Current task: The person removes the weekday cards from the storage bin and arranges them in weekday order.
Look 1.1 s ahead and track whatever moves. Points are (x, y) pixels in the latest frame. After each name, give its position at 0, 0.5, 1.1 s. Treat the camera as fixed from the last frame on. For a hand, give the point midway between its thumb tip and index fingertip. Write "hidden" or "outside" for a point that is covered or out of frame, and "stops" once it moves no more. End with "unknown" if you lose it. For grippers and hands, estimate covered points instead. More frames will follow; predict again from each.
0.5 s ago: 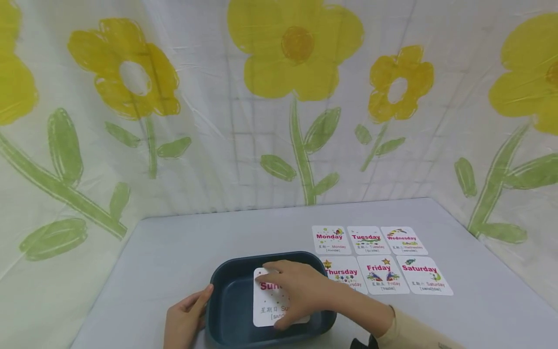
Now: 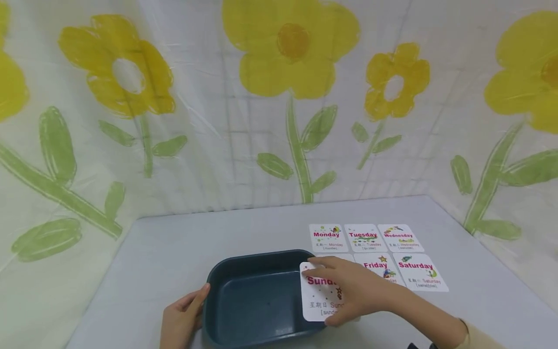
white Sunday flashcard: (329, 291) (360, 297) (357, 325)
right hand: (309, 299) (343, 303) (336, 335)

